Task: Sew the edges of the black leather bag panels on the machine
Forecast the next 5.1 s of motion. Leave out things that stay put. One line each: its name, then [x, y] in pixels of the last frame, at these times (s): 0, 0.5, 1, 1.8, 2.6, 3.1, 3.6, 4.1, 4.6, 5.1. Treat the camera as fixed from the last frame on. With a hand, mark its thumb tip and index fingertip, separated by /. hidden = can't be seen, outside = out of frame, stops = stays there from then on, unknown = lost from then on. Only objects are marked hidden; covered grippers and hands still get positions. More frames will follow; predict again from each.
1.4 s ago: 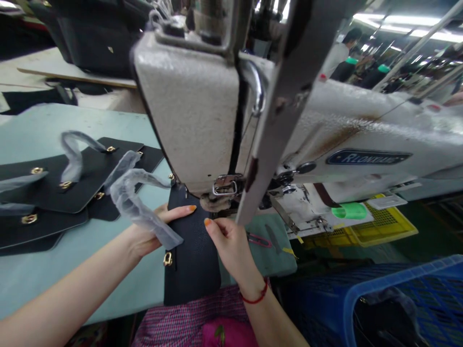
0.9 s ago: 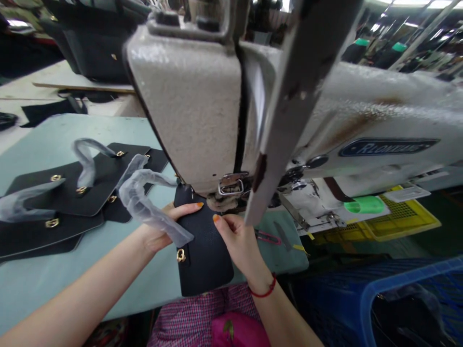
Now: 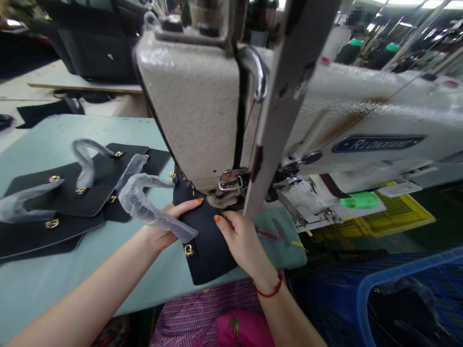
black leather bag panel with wrapped handle: [204, 229] [205, 225] [205, 224] [205, 220] [204, 215] [196, 208] [203, 213] [200, 214] [201, 213] [196, 211]
left hand: [202, 204]/[208, 198] [209, 217]/[208, 206] [208, 217]/[209, 209] [209, 215]/[207, 206] [203, 197]/[204, 187] [190, 183]/[191, 180] [197, 241]/[206, 226] [212, 234]/[206, 254] [211, 241]/[209, 248] [209, 231]/[212, 240]
right hand: [218, 216]/[220, 232] [231, 208]/[237, 214] [232, 208]/[238, 215] [231, 207]/[235, 214] [226, 215]/[221, 224] [220, 233]/[215, 242] [224, 237]/[214, 247] [231, 244]/[220, 261] [224, 239]/[222, 258] [222, 231]/[221, 249]

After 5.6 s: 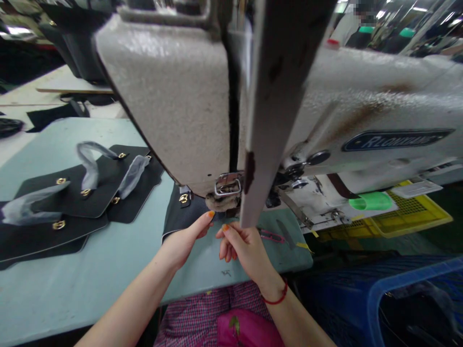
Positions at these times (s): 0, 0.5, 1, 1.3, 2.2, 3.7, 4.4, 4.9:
black leather bag panel with wrapped handle: [188, 204] [180, 206] [171, 208] [173, 228] [149, 235] [150, 247] [145, 245] [135, 227]
right hand: [224, 226]/[216, 239] [219, 245]/[214, 257] [219, 246]/[217, 262] [223, 246]/[224, 258] [216, 219]/[225, 238] [225, 227]/[236, 245] [223, 225]/[225, 254] [221, 208]/[218, 236]

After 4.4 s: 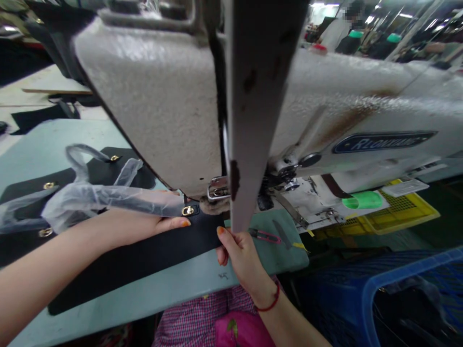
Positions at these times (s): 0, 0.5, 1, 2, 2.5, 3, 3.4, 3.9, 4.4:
black leather bag panel with wrapped handle: [137, 251] [127, 233] [134, 228] [131, 230] [128, 224] [140, 255] [154, 278] [144, 280] [174, 287]
right hand: [218, 228]/[221, 256] [216, 211]/[213, 239] [215, 208]/[205, 227] [220, 239]/[214, 256] [219, 241]/[213, 258] [220, 243]/[215, 259] [221, 243]/[223, 261] [202, 216]/[198, 238] [207, 218]/[214, 239]

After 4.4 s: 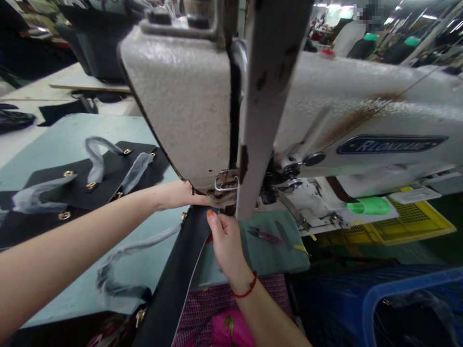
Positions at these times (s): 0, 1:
black leather bag panel with wrapped handle: [177, 275] [208, 281]
left hand: [211, 196]/[211, 181] [220, 206]/[223, 193]
right hand: [211, 213]/[216, 234] [216, 216]/[227, 233]

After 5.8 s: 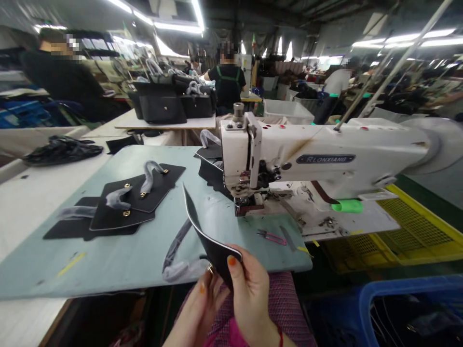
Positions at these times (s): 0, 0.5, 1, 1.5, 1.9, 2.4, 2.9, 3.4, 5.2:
black leather bag panel with wrapped handle: [216, 179] [216, 179] hidden hidden hidden hidden hidden hidden [206, 163]
black leather bag panel with wrapped handle: [211, 246] [210, 200] [216, 205] [218, 208] [214, 204] [212, 200] [208, 195] [203, 196] [203, 219]
pink thread snips: [273, 237] [273, 237] [273, 237] [273, 237] [273, 237] [273, 237] [273, 237] [273, 237] [227, 204]
left hand: [203, 269]/[226, 258] [217, 213]/[214, 210] [224, 197]/[222, 197] [223, 203]/[225, 207] [224, 206]/[223, 207] [222, 201]/[222, 202] [221, 199]/[221, 200] [221, 206]/[218, 205] [200, 158]/[204, 165]
right hand: [230, 255]/[219, 248] [232, 222]/[227, 237] [236, 208]/[228, 221] [235, 209]/[230, 224] [232, 209]/[225, 228] [231, 205]/[222, 223] [230, 205]/[220, 221] [233, 205]/[228, 224] [224, 209]/[226, 214]

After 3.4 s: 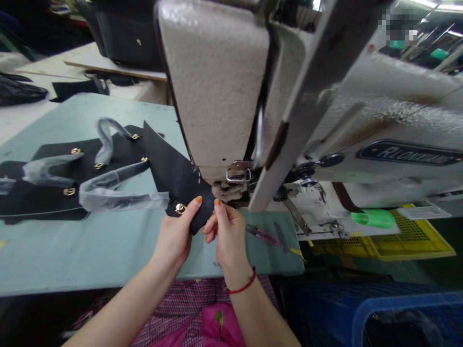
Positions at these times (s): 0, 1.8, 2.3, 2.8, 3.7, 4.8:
black leather bag panel with wrapped handle: [178, 180] [176, 213] [176, 213] [170, 209] [163, 224] [157, 214]
pink thread snips: [263, 235] [209, 199] [227, 230] [269, 242] stops
left hand: [202, 200]/[198, 196] [173, 123]/[178, 135] unknown
right hand: [219, 199]/[209, 226] [206, 205]/[208, 209] [226, 238]/[224, 234] [234, 222]/[226, 219] [223, 223]/[229, 241] [223, 228]/[218, 247]

